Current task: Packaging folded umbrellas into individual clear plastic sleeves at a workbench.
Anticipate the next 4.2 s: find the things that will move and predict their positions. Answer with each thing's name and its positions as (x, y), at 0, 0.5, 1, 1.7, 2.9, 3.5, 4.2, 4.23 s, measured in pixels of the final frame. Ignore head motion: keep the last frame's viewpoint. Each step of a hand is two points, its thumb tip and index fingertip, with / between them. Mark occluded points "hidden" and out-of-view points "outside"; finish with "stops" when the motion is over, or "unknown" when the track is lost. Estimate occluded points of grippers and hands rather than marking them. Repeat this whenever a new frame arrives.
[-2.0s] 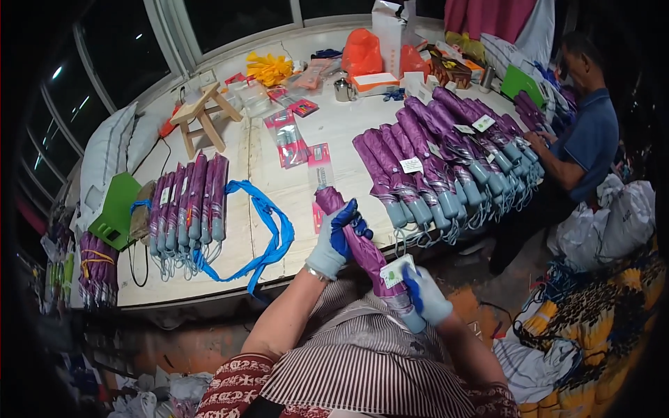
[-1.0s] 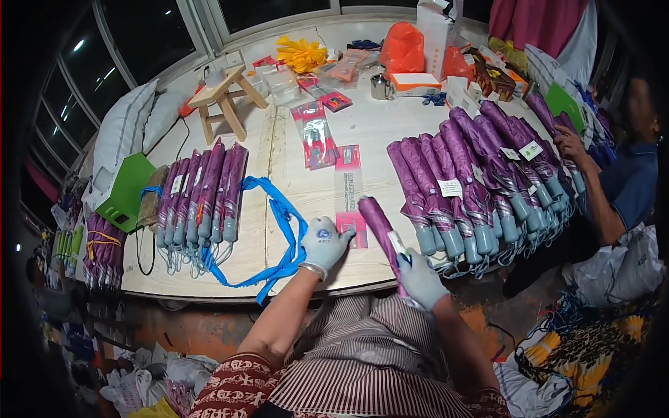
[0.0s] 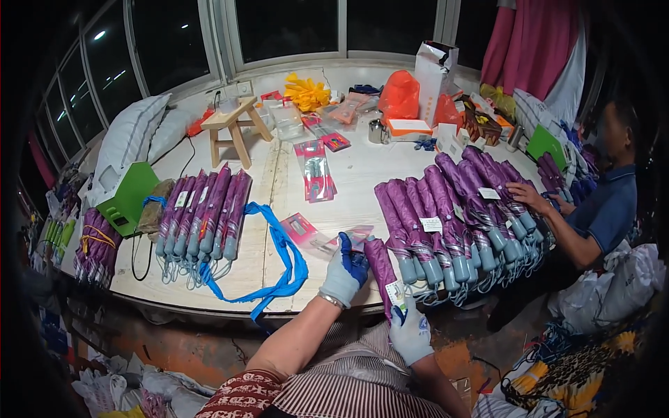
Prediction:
purple folded umbrella: (389, 289) (385, 309) (390, 315) (390, 320) (367, 256) (342, 273) (221, 203) (220, 202)
clear sleeve with pink print: (322, 238) (368, 231) (368, 238) (366, 239) (360, 237) (333, 263) (220, 194) (221, 195)
left hand: (344, 232)/(359, 236) (363, 263)/(381, 268) (360, 267)/(386, 266) (366, 251)/(378, 257) (378, 278)/(384, 283) (310, 274)/(348, 246) (235, 226)/(221, 213) (233, 227)/(222, 214)
right hand: (397, 314)/(405, 301) (398, 322)/(383, 329) (401, 320)/(385, 327) (386, 316)/(373, 327) (369, 317)/(379, 313) (391, 324)/(383, 322) (384, 288)/(376, 285) (380, 289)/(372, 286)

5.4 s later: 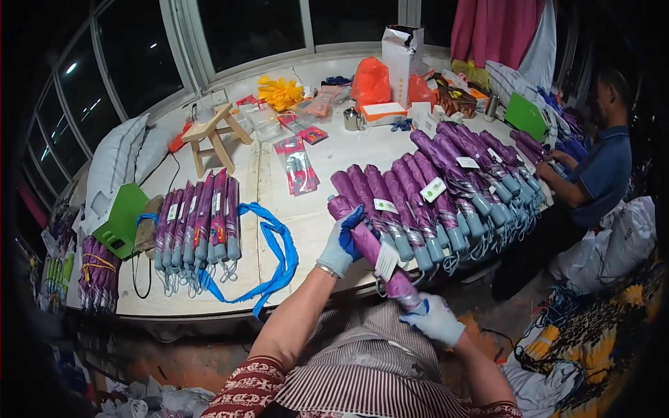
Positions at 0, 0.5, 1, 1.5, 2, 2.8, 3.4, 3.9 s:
purple folded umbrella: (376, 255) (366, 281) (354, 288) (343, 278) (349, 265) (353, 259) (360, 268) (371, 263)
clear sleeve with pink print: (297, 165) (297, 165) (297, 165) (297, 165) (295, 164) (298, 166) (318, 230) (294, 221)
left hand: (355, 209)/(362, 211) (340, 224)/(342, 227) (337, 237)/(344, 244) (326, 230)/(333, 239) (297, 184)/(290, 191) (292, 164)/(296, 171) (324, 257)/(324, 259) (316, 218)/(324, 218)
right hand: (412, 315)/(422, 300) (380, 306)/(372, 276) (378, 283)/(378, 276) (352, 279)/(348, 278) (357, 263)/(352, 267) (357, 255)/(351, 262) (366, 269)/(375, 269) (383, 284)/(387, 273)

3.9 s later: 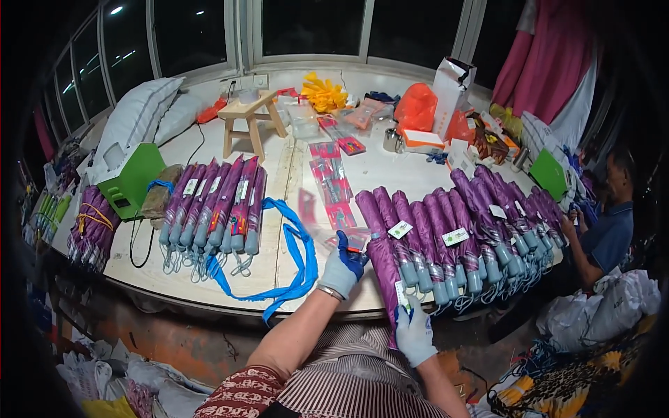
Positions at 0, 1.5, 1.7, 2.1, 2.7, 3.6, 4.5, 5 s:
purple folded umbrella: (390, 287) (373, 303) (378, 294) (378, 285) (341, 253) (257, 206) (263, 209) (263, 209)
purple folded umbrella: (383, 232) (383, 232) (383, 232) (383, 232) (383, 232) (375, 239) (380, 304) (363, 297)
clear sleeve with pink print: (326, 230) (356, 238) (358, 238) (365, 237) (332, 240) (259, 198) (266, 201) (266, 201)
left hand: (348, 232)/(356, 234) (358, 245)/(365, 252) (361, 248)/(370, 259) (365, 272)/(380, 275) (350, 265)/(366, 259) (256, 229)/(253, 215) (367, 253)/(370, 254) (359, 256)/(362, 263)
right hand: (403, 310)/(406, 301) (370, 303)/(380, 300) (372, 296)/(386, 290) (367, 311)/(373, 313) (387, 288)/(367, 297) (377, 280)/(394, 270) (403, 303)/(389, 304) (375, 302)/(369, 304)

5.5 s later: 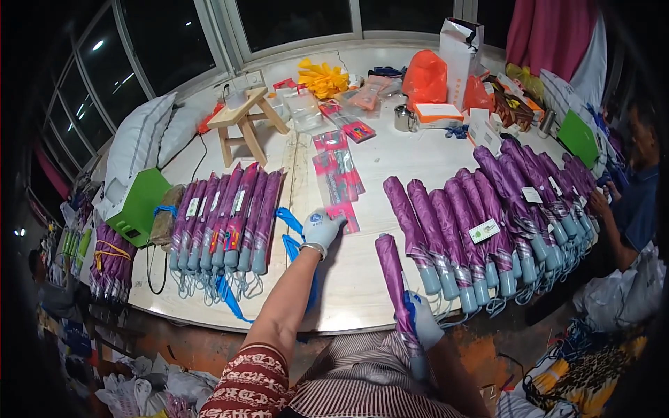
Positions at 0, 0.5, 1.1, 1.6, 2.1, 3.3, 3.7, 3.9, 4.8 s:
purple folded umbrella: (400, 301) (400, 301) (407, 305) (418, 304) (413, 318) (366, 272) (355, 307) (374, 295) (372, 312)
clear sleeve with pink print: (336, 194) (323, 195) (378, 261) (344, 243) (384, 239) (335, 236) (298, 255) (329, 241) (346, 256)
clear sleeve with pink print: hidden (335, 211) (354, 242) stops
left hand: (337, 216)/(325, 223) (321, 187)/(327, 193) (372, 290)/(373, 293) (364, 243)/(375, 243) (391, 293)/(404, 284) (374, 291)/(380, 283) (276, 256)/(303, 223) (344, 294)/(375, 261) (350, 253)/(365, 247)
right hand: (407, 295)/(401, 301) (407, 295)/(400, 300) (416, 310)/(422, 312) (428, 330)/(430, 319) (426, 319)/(413, 322) (392, 345)/(398, 329) (399, 378)/(405, 365) (398, 371)/(404, 359) (396, 339)/(390, 330)

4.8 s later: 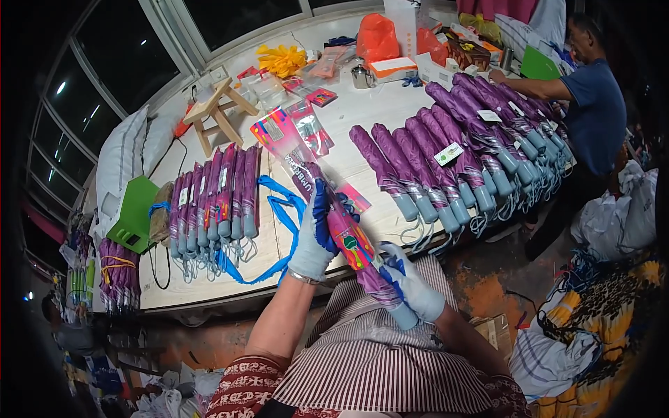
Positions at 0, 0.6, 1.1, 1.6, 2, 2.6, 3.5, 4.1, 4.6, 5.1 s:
purple folded umbrella: (355, 246) (361, 242) (334, 218) (332, 229) (345, 208) (333, 227) (295, 187) (238, 192) stops
purple folded umbrella: (383, 172) (383, 172) (383, 172) (383, 172) (383, 172) (383, 172) (383, 172) (384, 172) (377, 214) (370, 249)
clear sleeve with pink print: (314, 188) (333, 194) (301, 182) (290, 195) (327, 182) (315, 211) (289, 174) (237, 183) stops
left hand: (319, 188)/(333, 183) (347, 225)/(364, 216) (354, 216)/(360, 209) (262, 183)/(275, 169) (381, 251)/(385, 214) (251, 155)/(258, 148) (318, 201)/(319, 200) (267, 204)/(246, 192) (351, 177)/(359, 183) (358, 215)/(359, 221)
right hand: (380, 263)/(374, 258) (387, 269)/(385, 268) (384, 273)/(393, 273) (388, 286)/(398, 279) (383, 273)/(385, 273) (395, 294)/(394, 295) (386, 247)/(384, 258) (395, 216)/(409, 203) (420, 277)/(428, 249) (400, 236)/(378, 249)

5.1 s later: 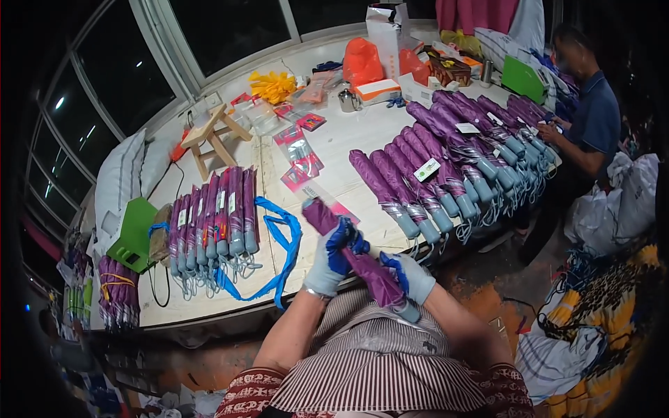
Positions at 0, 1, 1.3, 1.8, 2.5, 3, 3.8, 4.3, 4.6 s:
purple folded umbrella: (361, 259) (357, 268) (361, 269) (362, 268) (400, 265) (383, 263) (394, 245) (395, 270) (382, 268)
clear sleeve with pink print: (319, 196) (319, 196) (319, 196) (319, 196) (320, 198) (351, 222) (321, 219) (349, 203) (346, 209)
left hand: (347, 225)/(348, 231) (331, 234)/(335, 240) (344, 239)/(348, 240) (352, 235)/(356, 241) (334, 222)/(326, 234) (346, 254)/(346, 263) (338, 204)/(349, 203) (369, 236)/(377, 235) (353, 236)/(371, 226)
right hand: (390, 247)/(369, 260) (377, 254)/(370, 255) (376, 251)/(373, 249) (376, 258)/(373, 255) (400, 252)/(393, 257) (391, 257)/(397, 260) (409, 259)/(410, 254) (402, 263)/(394, 272) (377, 257)/(385, 255)

